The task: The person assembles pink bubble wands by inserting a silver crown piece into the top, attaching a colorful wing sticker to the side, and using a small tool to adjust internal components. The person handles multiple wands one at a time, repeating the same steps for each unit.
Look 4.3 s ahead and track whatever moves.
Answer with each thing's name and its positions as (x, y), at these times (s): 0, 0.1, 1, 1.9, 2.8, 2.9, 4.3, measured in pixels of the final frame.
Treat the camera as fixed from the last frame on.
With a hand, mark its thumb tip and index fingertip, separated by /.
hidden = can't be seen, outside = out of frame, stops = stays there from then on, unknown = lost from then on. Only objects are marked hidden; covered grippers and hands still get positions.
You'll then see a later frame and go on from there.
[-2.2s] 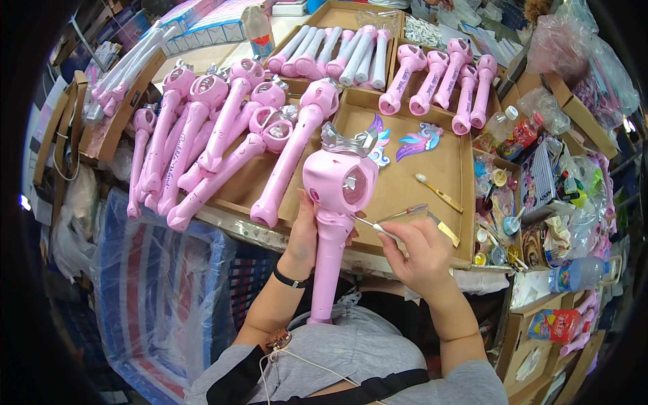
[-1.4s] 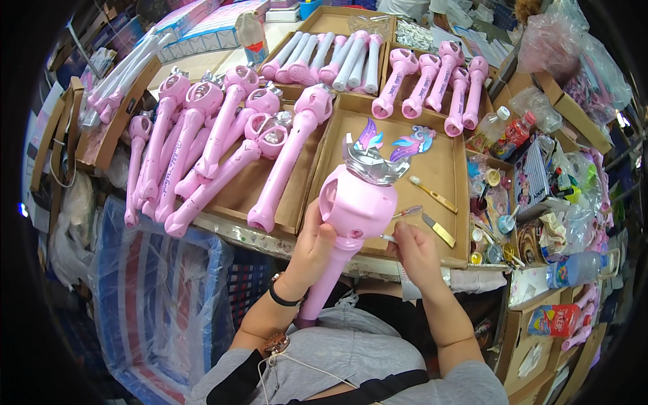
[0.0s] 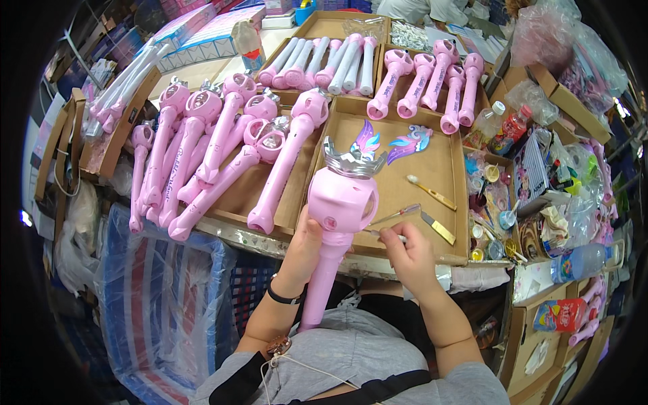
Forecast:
pink bubble wand with silver crown: (336, 238) (337, 240) (312, 215) (325, 221) (326, 225) (326, 224) (357, 238)
small white-handled tool: (388, 236) (376, 233) (358, 285) hidden hidden hidden (417, 250)
small screwdriver with pink handle: (399, 213) (399, 213) (399, 213) (396, 214) (376, 236) (376, 236) (381, 261)
left hand: (308, 219)/(335, 206) (313, 224)/(327, 201) (271, 198)/(328, 191) (341, 244)/(333, 211) (347, 235)/(317, 205) (348, 235)/(318, 205) (364, 255)/(342, 215)
right hand: (380, 234)/(384, 242) (379, 231)/(376, 244) (324, 307)/(347, 282) (417, 206)/(415, 199) (408, 252)/(409, 238) (406, 252)/(407, 239) (396, 262)/(409, 285)

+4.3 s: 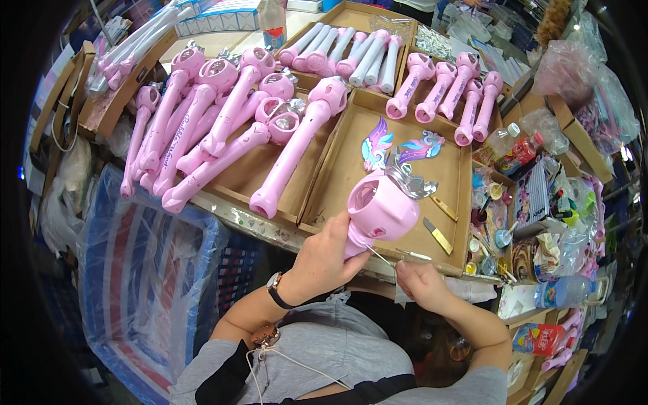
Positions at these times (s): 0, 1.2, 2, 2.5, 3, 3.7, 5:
pink bubble wand with silver crown: (362, 235) (322, 215) (342, 229) (334, 227) (343, 247) (348, 257) (340, 285)
small screwdriver with pink handle: (387, 262) (381, 244) (391, 239) (388, 240) (391, 263) hidden hidden
left hand: (366, 253)/(351, 210) (288, 186)/(340, 200) (331, 222)/(337, 199) (319, 213)/(345, 219) (349, 258)/(350, 229) (352, 281)/(356, 246) (329, 304)/(351, 267)
right hand: (397, 264)/(405, 288) (385, 256)/(397, 248) (398, 241)/(397, 241) (393, 249)/(401, 241) (393, 253)/(385, 262) (390, 276)/(389, 283) (371, 302)/(389, 321)

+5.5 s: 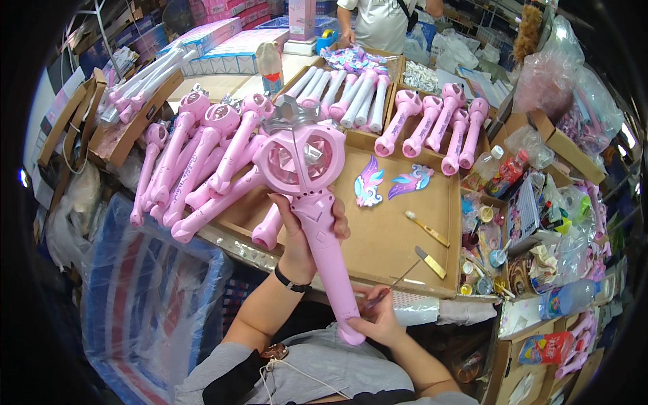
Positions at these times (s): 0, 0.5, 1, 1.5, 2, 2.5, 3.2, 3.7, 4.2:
pink bubble wand with silver crown: (316, 218) (356, 234) (348, 244) (354, 237) (348, 244) (354, 239) (354, 244) (343, 247) (352, 245)
small screwdriver with pink handle: (393, 283) (383, 302) hidden hidden hidden (389, 310) (387, 315) (388, 315) hidden
left hand: (268, 201)/(338, 201) (366, 252)/(364, 228) (329, 241)/(362, 219) (364, 263)/(362, 234) (330, 242)/(359, 226) (366, 263)/(360, 232) (368, 269)/(364, 233) (317, 236)/(362, 221) (356, 258)/(362, 229)
right hand: (348, 320)/(372, 298) (340, 315)/(366, 303) (337, 323)/(363, 310) (337, 322)/(365, 310) (336, 325)/(363, 315) (338, 323)/(366, 312) stops

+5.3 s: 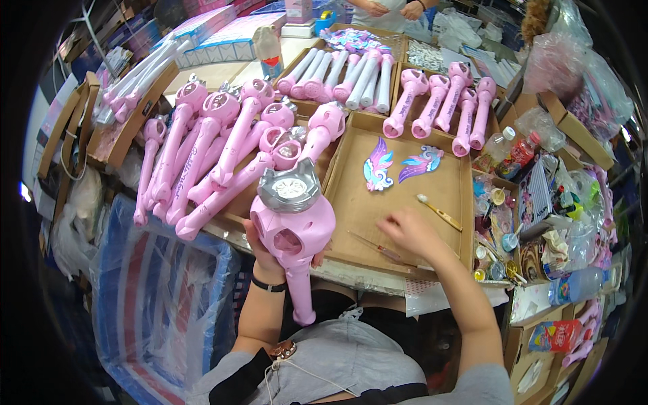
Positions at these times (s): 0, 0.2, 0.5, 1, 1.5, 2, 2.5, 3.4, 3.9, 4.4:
pink bubble wand with silver crown: (295, 253) (300, 250) (298, 247) (328, 245) (345, 255) (343, 253) (345, 234) (358, 245) (350, 240) (357, 243)
purple and blue wing decoration: (378, 166) (379, 160) (372, 159) (464, 263) (481, 246) (471, 234) (408, 262) (468, 220) (489, 226) (461, 216)
left hand: (234, 221)/(309, 203) (256, 205)/(320, 207) (265, 199)/(324, 209) (291, 195)/(348, 207) (325, 216)/(360, 229) (320, 213)/(357, 222) (304, 197)/(355, 185) (365, 227)/(329, 187) (356, 220)/(335, 187) (361, 230)/(341, 193)
right hand: (380, 223)/(389, 223) (366, 184)/(386, 171) (371, 183)/(387, 175) (367, 239)/(361, 246) (382, 245)/(376, 252) (387, 248)/(379, 260) (363, 281)/(356, 286) (384, 228)/(379, 229) (406, 244)/(396, 256) (386, 230)/(380, 236)

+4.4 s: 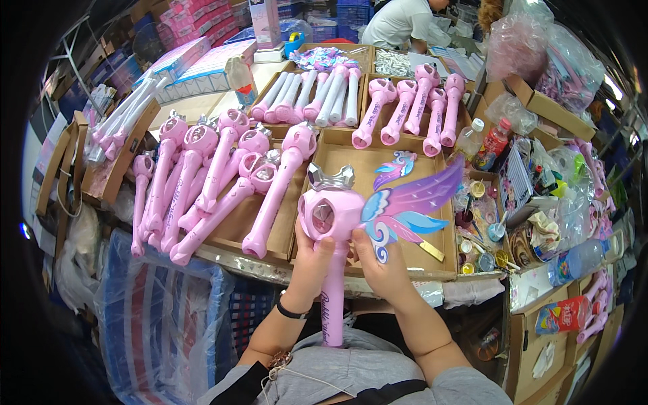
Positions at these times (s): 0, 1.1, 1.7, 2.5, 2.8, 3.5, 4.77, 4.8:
pink bubble wand with silver crown: (332, 251) (337, 265) (337, 263) (307, 246) (296, 254) (339, 259) (392, 96) (394, 96)
purple and blue wing decoration: (405, 211) (439, 255) (428, 244) (390, 216) (400, 179) stops
left hand: (331, 238)/(314, 207) (299, 240)/(337, 215) (292, 228)/(342, 219) (270, 217)/(317, 218) (280, 250)/(282, 216) (356, 283)/(361, 256) (320, 321)/(329, 300) (321, 322)/(329, 301)
right hand: (356, 236)/(353, 242) (370, 257)/(360, 266) (361, 250)/(358, 259) (371, 244)/(368, 262) (362, 238)/(364, 247) (337, 318)/(336, 300) (386, 104)/(391, 108) (386, 105)/(392, 107)

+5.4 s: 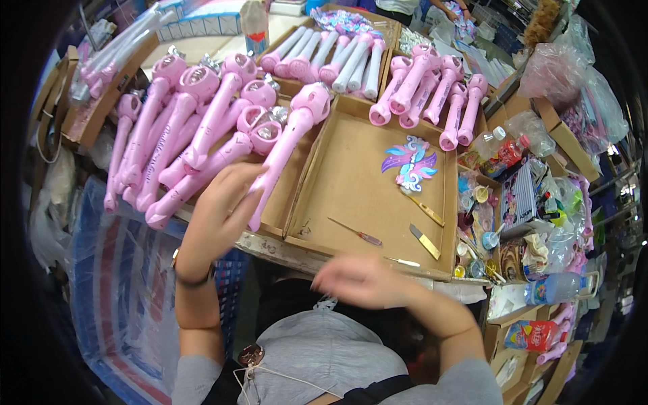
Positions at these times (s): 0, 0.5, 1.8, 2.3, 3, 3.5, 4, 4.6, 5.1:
pink bubble wand with silver crown: (287, 147) (271, 145) (270, 216) (276, 210) (296, 225) (301, 231) (296, 234) (292, 238) (302, 236)
small screwdriver with pink handle: (357, 233) (357, 233) (357, 233) (357, 233) (357, 241) (364, 243) (365, 253) (355, 252) (360, 249)
left hand: (265, 205)/(266, 181) (266, 228)/(264, 166) (204, 208)/(267, 172) (232, 182)/(280, 172) (261, 195)/(307, 189) (326, 238)/(278, 176) unknown
right hand: (333, 282)/(323, 275) (271, 358)/(253, 358) (303, 293)/(306, 265) (343, 261)/(348, 244) (368, 253)/(375, 244) (371, 248)/(370, 250) (377, 255)/(371, 264) (365, 264)/(374, 255) (368, 253)/(364, 258)

